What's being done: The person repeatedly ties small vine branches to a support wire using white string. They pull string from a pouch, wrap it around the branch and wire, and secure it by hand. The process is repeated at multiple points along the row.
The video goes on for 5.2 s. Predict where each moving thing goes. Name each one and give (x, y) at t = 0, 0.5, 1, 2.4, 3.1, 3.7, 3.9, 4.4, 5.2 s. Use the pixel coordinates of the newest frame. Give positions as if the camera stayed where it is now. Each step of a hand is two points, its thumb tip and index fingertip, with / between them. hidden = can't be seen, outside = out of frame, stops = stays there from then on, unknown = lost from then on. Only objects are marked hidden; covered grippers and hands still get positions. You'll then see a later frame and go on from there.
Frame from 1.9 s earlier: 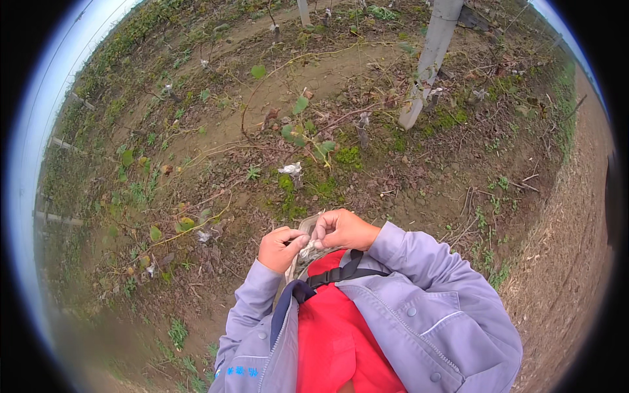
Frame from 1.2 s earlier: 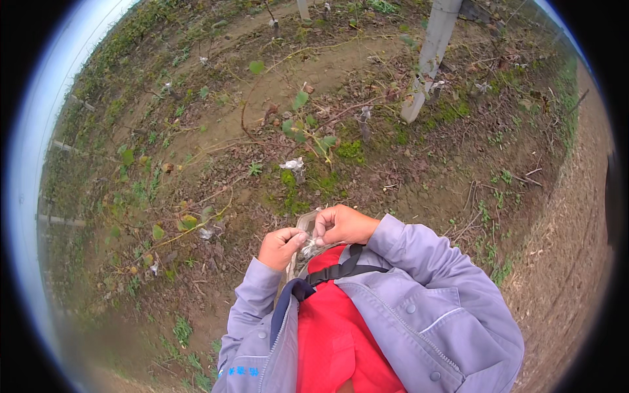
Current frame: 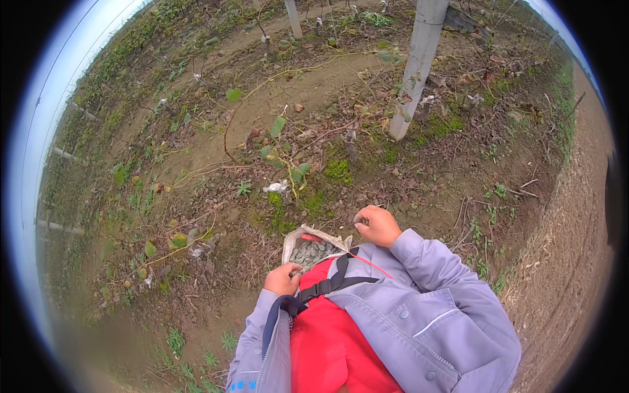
long white string: hidden outside outside outside outside outside outside outside (343, 85)
left hand: (299, 273)/(299, 267) (306, 279)/(309, 275) (312, 278)/(312, 274) (389, 203)/(386, 201) (378, 232)/(374, 234) (378, 216)/(377, 217) (378, 210)/(377, 211) (376, 205)/(373, 205) (380, 212)/(377, 211)
right hand: (359, 227)/(358, 222) (404, 272)/(407, 271) (407, 286)/(410, 282) (442, 199)/(440, 197) (456, 185)/(456, 182) (373, 173)/(376, 173) (358, 154)/(359, 155) (347, 131)/(351, 133) (353, 133)/(352, 132)

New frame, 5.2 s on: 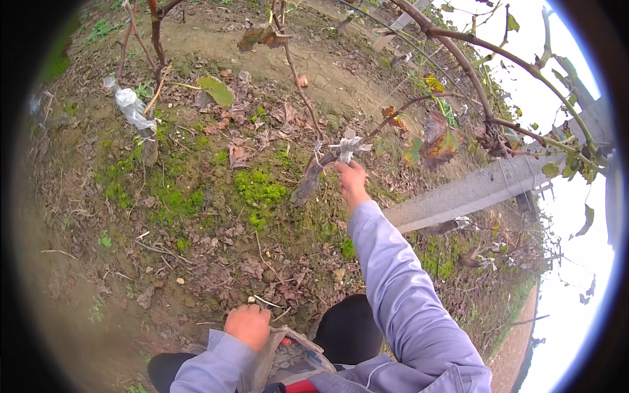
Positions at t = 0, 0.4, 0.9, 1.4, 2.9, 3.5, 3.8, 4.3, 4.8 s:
long white string: (398, 90) (395, 92) (397, 91) (397, 91) (401, 84) (397, 88) (400, 111) (342, 98) (355, 74)
right hand: (337, 164)/(337, 163) (339, 162)/(339, 166) (339, 164)/(342, 168) (335, 156)/(335, 163) (331, 181)/(335, 182) (341, 143)/(343, 141) (352, 176)/(372, 174) (298, 249)/(280, 224) (326, 174)/(348, 171)

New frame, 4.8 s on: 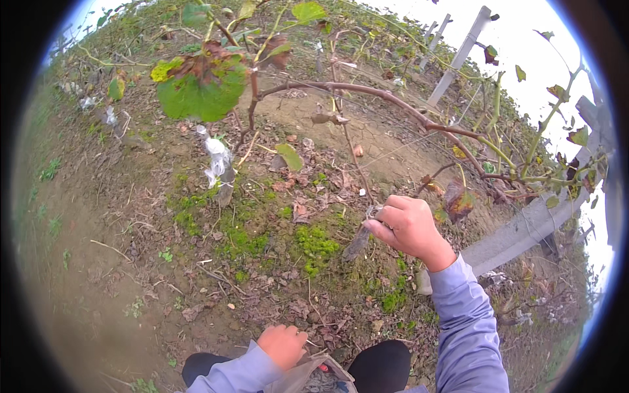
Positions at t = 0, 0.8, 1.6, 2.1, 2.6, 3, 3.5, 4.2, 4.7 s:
long white string: (393, 152) hidden hidden outside outside outside hidden hidden hidden
left hand: (298, 354)/(295, 344) outside (71, 240)/(76, 239) unknown
right hand: (371, 226)/(388, 224) outside/(279, 380) unknown

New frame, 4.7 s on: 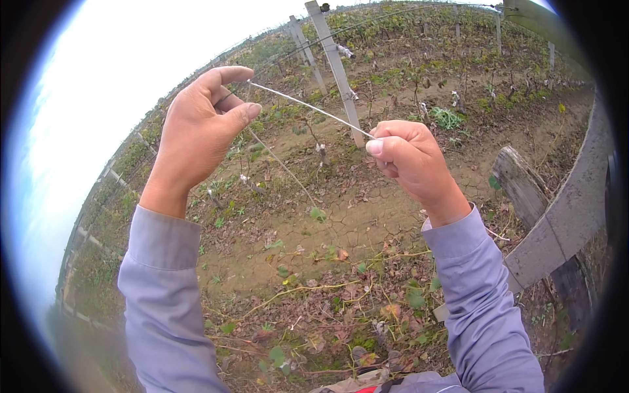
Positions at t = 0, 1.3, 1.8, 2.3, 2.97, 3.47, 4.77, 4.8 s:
long white string: (307, 105) (370, 324) (367, 378) outside outside outside outside outside
right hand: (361, 145)/(372, 166) (378, 389)/(379, 392) outside unknown

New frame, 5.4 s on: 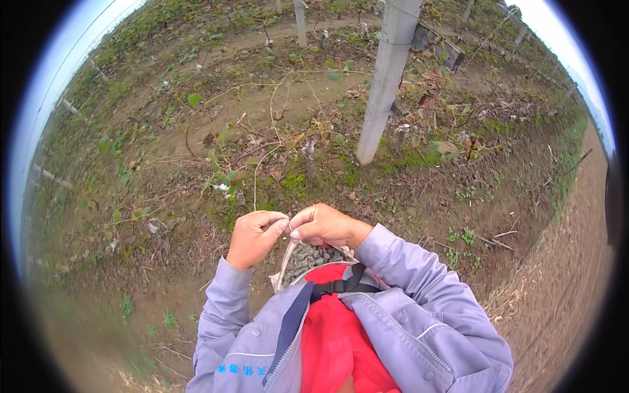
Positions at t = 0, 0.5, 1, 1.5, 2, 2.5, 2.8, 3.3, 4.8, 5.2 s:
long white string: (255, 192) (274, 203) (274, 195) (269, 197) (277, 191) (289, 184) (286, 182) (303, 170) (320, 173) (328, 184)
left hand: (283, 224)/(283, 218) (263, 204)/(265, 201) (281, 217)/(284, 214) (294, 239)/(294, 235) (311, 254)/(306, 252) (316, 249)/(312, 245) (317, 253)/(312, 249) (336, 233)/(336, 228) (370, 234)/(366, 230) (375, 239)/(368, 234)
right hand: (294, 235)/(286, 232) (297, 236)/(286, 232) (300, 231)/(284, 222) (306, 240)/(296, 225) (319, 233)/(311, 215) (328, 229)/(317, 209) (337, 258)/(323, 250) (350, 213)/(344, 196) (387, 254)/(372, 248) (394, 206)/(388, 190)

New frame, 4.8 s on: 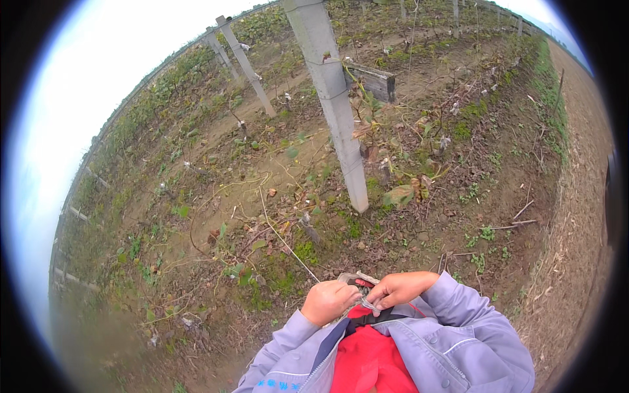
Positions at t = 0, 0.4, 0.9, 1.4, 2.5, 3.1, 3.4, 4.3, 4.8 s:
long white string: (298, 257) (307, 265) (308, 259) (321, 260) (317, 260) (306, 260) (315, 254) (311, 269) (315, 273)
thin yellow-green vine shoot: (241, 182) (241, 182) (241, 182) (241, 182) (241, 182) (241, 182) (241, 182) (241, 182) (237, 215)
left hand: (358, 296)/(354, 293) (365, 297)/(358, 295) (358, 282)/(356, 280) (368, 282)/(363, 281) (365, 267)/(360, 266) (336, 275)/(336, 268) (285, 257)/(286, 249) (268, 226)/(268, 223) (282, 222)/(283, 220)
right hand: (381, 307)/(366, 305) (372, 265)/(362, 252) (388, 270)/(370, 257) (401, 304)/(385, 303) (377, 254)/(363, 250) (362, 284)/(358, 286) (360, 282)/(359, 285) (356, 314)/(355, 318) (357, 317)/(356, 320)

